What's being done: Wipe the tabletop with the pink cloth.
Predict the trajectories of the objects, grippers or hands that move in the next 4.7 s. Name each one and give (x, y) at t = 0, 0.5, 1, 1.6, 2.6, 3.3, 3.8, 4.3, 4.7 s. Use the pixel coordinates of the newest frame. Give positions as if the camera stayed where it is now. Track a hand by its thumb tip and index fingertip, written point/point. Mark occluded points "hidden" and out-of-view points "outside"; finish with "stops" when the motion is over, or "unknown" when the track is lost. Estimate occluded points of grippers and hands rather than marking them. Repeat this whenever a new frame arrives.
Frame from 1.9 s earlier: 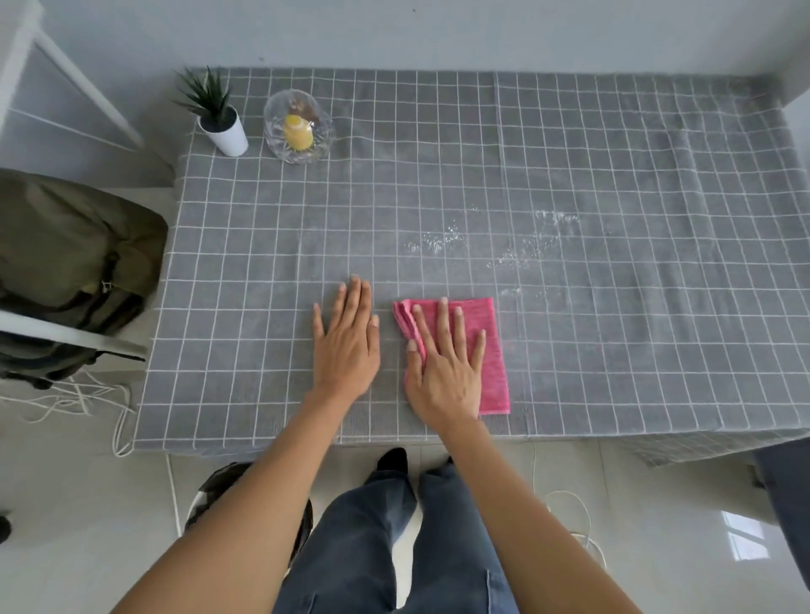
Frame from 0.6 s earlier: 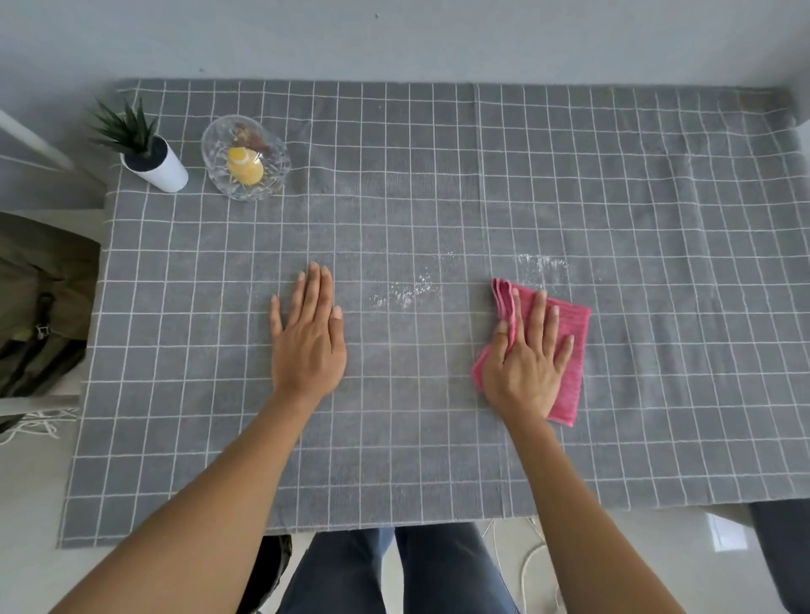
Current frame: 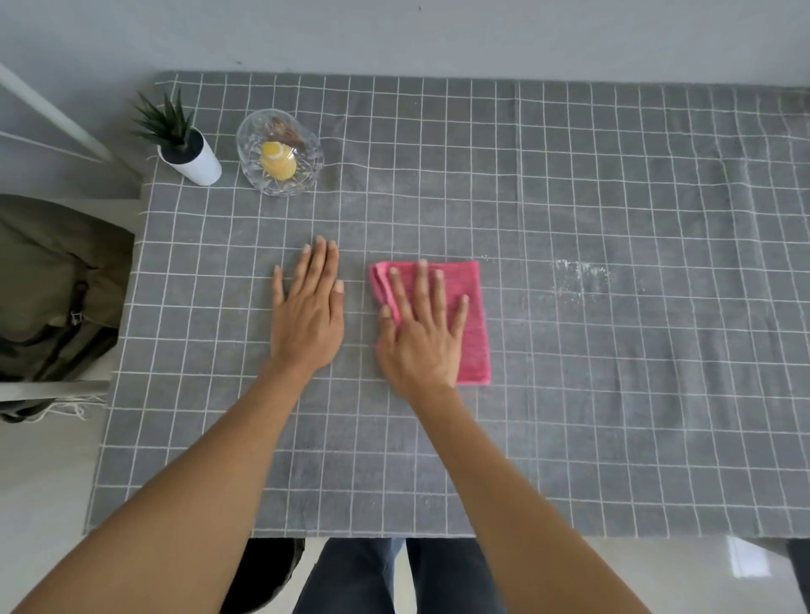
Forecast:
pink cloth: (433, 322) (530, 304) (443, 293) (413, 279) (520, 285) (453, 296) (454, 289) (504, 296) (447, 311)
right hand: (393, 306)/(405, 263) (501, 278)/(520, 245) (410, 280)/(419, 236) (371, 262)/(382, 221) (482, 259)/(510, 225) (407, 272)/(432, 233) (415, 269)/(437, 231) (468, 280)/(478, 241) (406, 304)/(408, 263)

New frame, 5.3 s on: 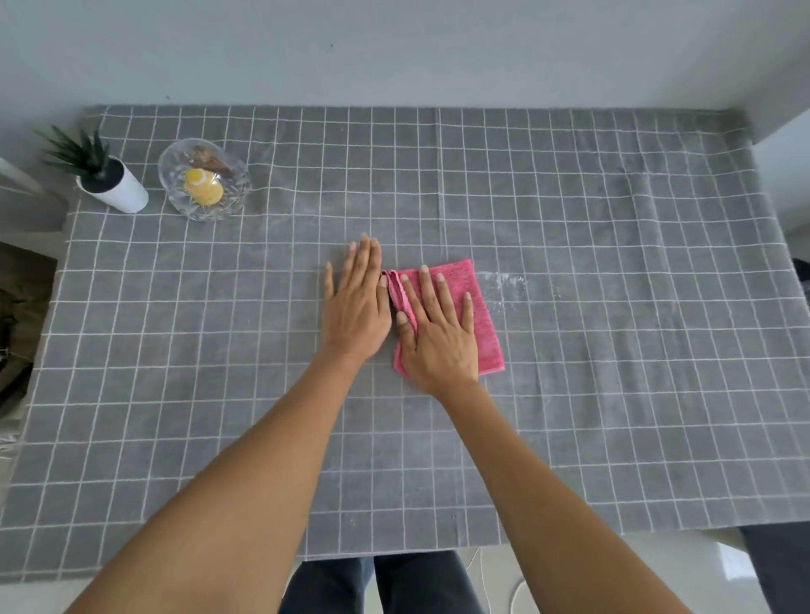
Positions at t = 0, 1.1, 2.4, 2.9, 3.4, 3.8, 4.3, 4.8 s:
pink cloth: (445, 319) (536, 310) (573, 309) (533, 313) (548, 319) (542, 322) (529, 323) (557, 313)
right hand: (405, 312)/(409, 272) (508, 288)/(525, 256) (548, 285)/(566, 258) (503, 293)/(517, 260) (521, 296)/(537, 264) (514, 299)/(524, 271) (498, 300)/(506, 270) (530, 286)/(547, 258)

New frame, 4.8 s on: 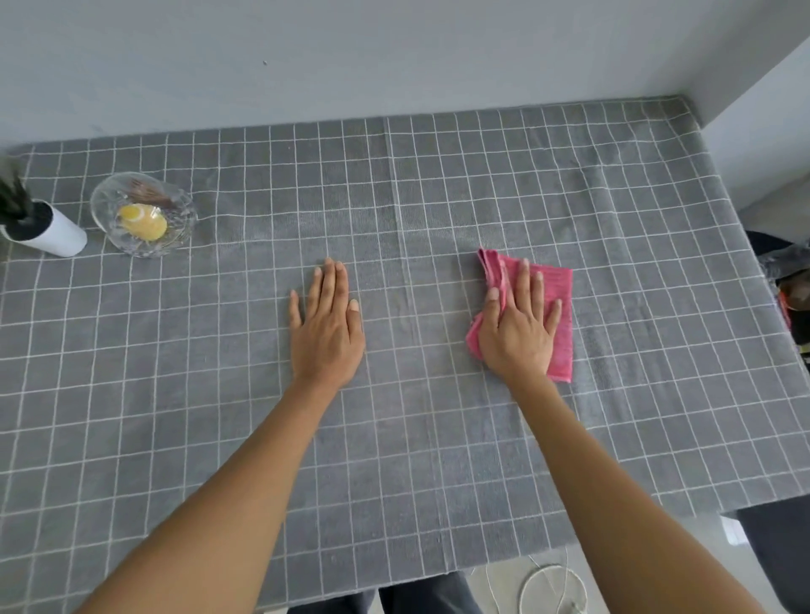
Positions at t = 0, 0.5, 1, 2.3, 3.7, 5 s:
pink cloth: (524, 317) (420, 256) (485, 245) (414, 245) (399, 256) (200, 342)
left hand: (348, 303)/(336, 265) (300, 239)/(286, 205) (298, 239)/(285, 205) (234, 275)/(219, 239) (192, 294)/(176, 259) (93, 346)/(75, 307)
right hand: (494, 292)/(509, 262) (380, 237)/(388, 205) (454, 227)/(467, 195) (378, 225)/(390, 201) (365, 241)/(380, 213) (144, 342)/(148, 300)

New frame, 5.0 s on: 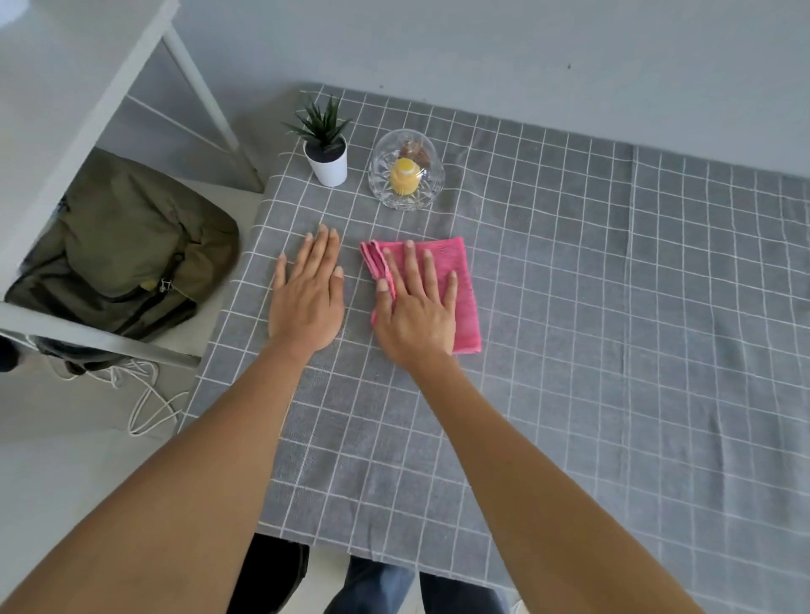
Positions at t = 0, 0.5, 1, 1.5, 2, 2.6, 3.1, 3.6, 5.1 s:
pink cloth: (424, 296) (580, 353) (429, 378) (394, 401) (545, 432) (366, 468) (482, 492) (650, 516) (778, 495)
left hand: (335, 268)/(330, 230) (343, 311)/(337, 271) (300, 362)/(303, 318) (299, 362)/(300, 317) (300, 364)/(301, 318) (256, 417)/(258, 368) (285, 417)/(278, 367) (422, 429)/(419, 380) (564, 459)/(556, 407)
right hand: (384, 279)/(393, 244) (547, 322)/(571, 298) (392, 361)/(401, 318) (353, 381)/(372, 336) (512, 403)/(538, 370) (326, 453)/(338, 402) (441, 467)/(461, 420) (611, 480)/(639, 443) (743, 462)/(750, 425)

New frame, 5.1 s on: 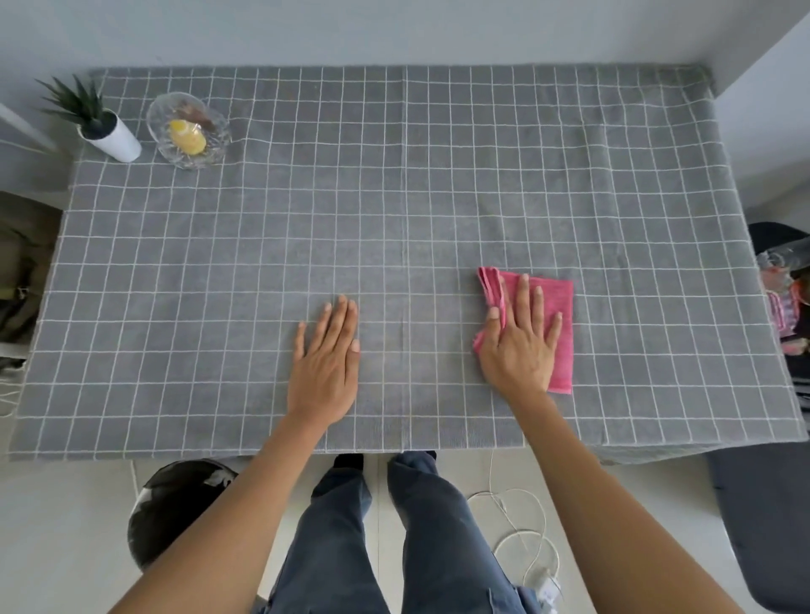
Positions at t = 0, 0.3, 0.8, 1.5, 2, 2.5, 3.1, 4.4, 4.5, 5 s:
pink cloth: (526, 329) (505, 344) (483, 352) (479, 352) (485, 357) (504, 351) (670, 340) (682, 390) (680, 388) (665, 383)
left hand: (350, 342)/(346, 305) (353, 342)/(346, 303) (372, 348)/(355, 310) (425, 419)/(418, 366) (487, 410)/(463, 345) (482, 372)/(479, 318) (621, 330)/(637, 281) (672, 423)/(640, 368) (673, 398)/(636, 347) (648, 374)/(623, 326)
right hand: (495, 310)/(508, 282) (471, 324)/(483, 291) (432, 359)/(455, 311) (512, 400)/(513, 349) (525, 397)/(531, 352) (566, 377)/(562, 336) (737, 330)/(724, 287) (735, 396)/(727, 355) (724, 380)/(715, 339) (691, 372)/(691, 331)

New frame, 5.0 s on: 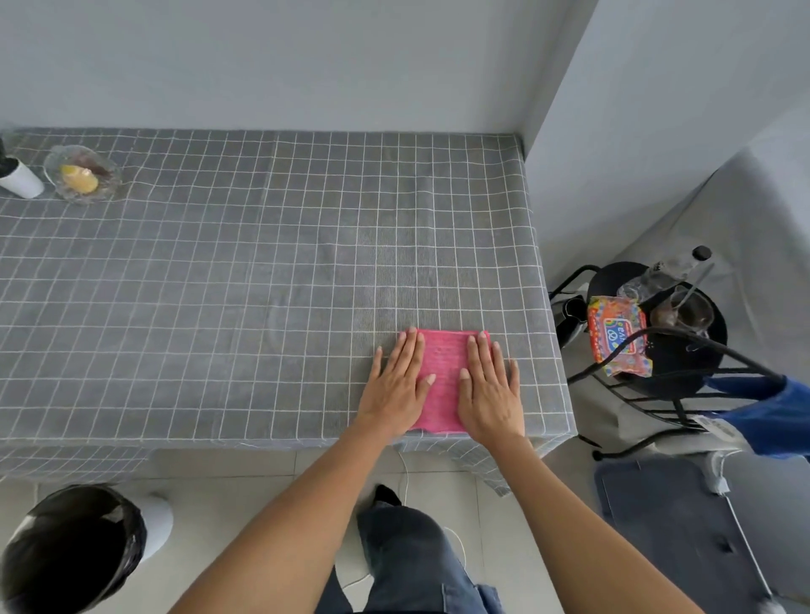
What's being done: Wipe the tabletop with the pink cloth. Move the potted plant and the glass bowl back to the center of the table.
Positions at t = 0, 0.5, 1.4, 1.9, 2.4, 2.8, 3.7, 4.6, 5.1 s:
pink cloth: (448, 380) (447, 379) (478, 370) stops
small plant in white pot: (13, 173) (13, 173) (13, 173) (13, 173) (13, 173) (13, 173) (17, 169) (5, 187) (93, 186)
glass bowl with yellow item: (82, 175) (82, 175) (82, 175) (82, 175) (82, 175) (82, 175) (78, 176) (109, 186) (180, 198)
left hand: (432, 371)/(417, 332) (435, 382)/(418, 336) (196, 313)/(185, 277) outside outside outside (17, 164)/outside (4, 184)/outside (92, 187)/(47, 128)
right hand: (466, 369)/(475, 336) (463, 371)/(475, 338) (303, 320)/(328, 282) (106, 342)/(136, 303) (67, 258)/(89, 224) (53, 213)/(71, 176) (50, 199)/(81, 144) (82, 205)/(114, 159) (152, 217)/(189, 169)

